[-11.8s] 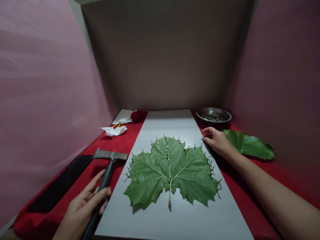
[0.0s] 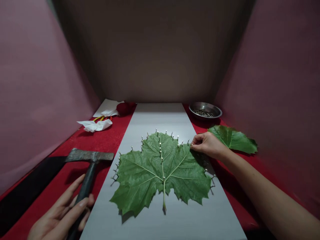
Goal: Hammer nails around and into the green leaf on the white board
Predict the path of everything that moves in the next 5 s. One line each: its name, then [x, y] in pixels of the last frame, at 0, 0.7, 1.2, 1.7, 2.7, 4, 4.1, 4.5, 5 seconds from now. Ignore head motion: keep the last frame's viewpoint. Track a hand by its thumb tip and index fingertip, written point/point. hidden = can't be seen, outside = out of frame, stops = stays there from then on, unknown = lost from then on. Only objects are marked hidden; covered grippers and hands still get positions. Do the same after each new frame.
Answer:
hammer with dark handle: hidden [66, 194] [175, 171] [181, 165] [183, 167] [184, 168] [182, 167] [170, 168] [178, 166]
right hand: [192, 147]/[193, 149] [193, 148]/[192, 149] [193, 148]/[191, 149] [193, 148]/[189, 147] [192, 148]/[189, 147] [193, 148]/[190, 149] [194, 148]/[190, 147] [199, 148]/[194, 148] [195, 157]/[187, 150]

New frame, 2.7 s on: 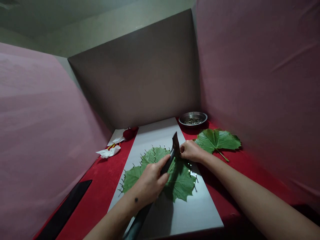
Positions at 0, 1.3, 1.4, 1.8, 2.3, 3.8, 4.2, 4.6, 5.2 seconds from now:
hammer with dark handle: [164, 171] [163, 172] [161, 171] [152, 173] [159, 171] [161, 163] [162, 166] [161, 170] [161, 169]
left hand: [166, 174]/[171, 155] [166, 175]/[173, 155] [164, 174]/[170, 155] [156, 175]/[161, 156] [161, 174]/[167, 155] [167, 166]/[170, 146] [167, 167]/[170, 148] [167, 169]/[170, 151] [169, 168]/[172, 150]
right hand: [182, 155]/[180, 156] [181, 156]/[180, 156] [182, 155]/[180, 155] [182, 154]/[180, 155] [180, 163]/[176, 158] [179, 161]/[177, 160] [179, 163]/[178, 160] [179, 163]/[178, 161] [180, 165]/[180, 161]

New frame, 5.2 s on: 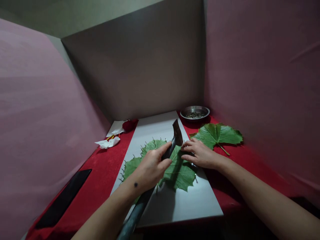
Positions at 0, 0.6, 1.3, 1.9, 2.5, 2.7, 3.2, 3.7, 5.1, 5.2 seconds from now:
hammer with dark handle: [163, 160] [165, 154] [165, 162] [104, 168] [99, 189] [100, 191] [102, 189] stops
left hand: [171, 159]/[174, 142] [172, 158]/[173, 139] [171, 160]/[174, 143] [110, 170]/[108, 151] [101, 188]/[103, 177] [103, 187]/[106, 178] [106, 187]/[107, 177] stops
right hand: [181, 157]/[180, 153] [181, 158]/[180, 154] [181, 158]/[180, 153] [183, 147]/[184, 150] [188, 140]/[188, 142] stops

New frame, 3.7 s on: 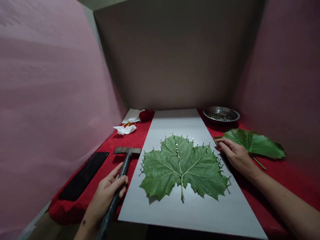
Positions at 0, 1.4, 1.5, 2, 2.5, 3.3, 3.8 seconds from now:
right hand: [218, 143]/[214, 142] [219, 142]/[214, 142] [219, 142]/[214, 142] [218, 143]/[215, 145] [214, 151]/[209, 150] [212, 153]/[203, 151] [208, 147]/[208, 150]

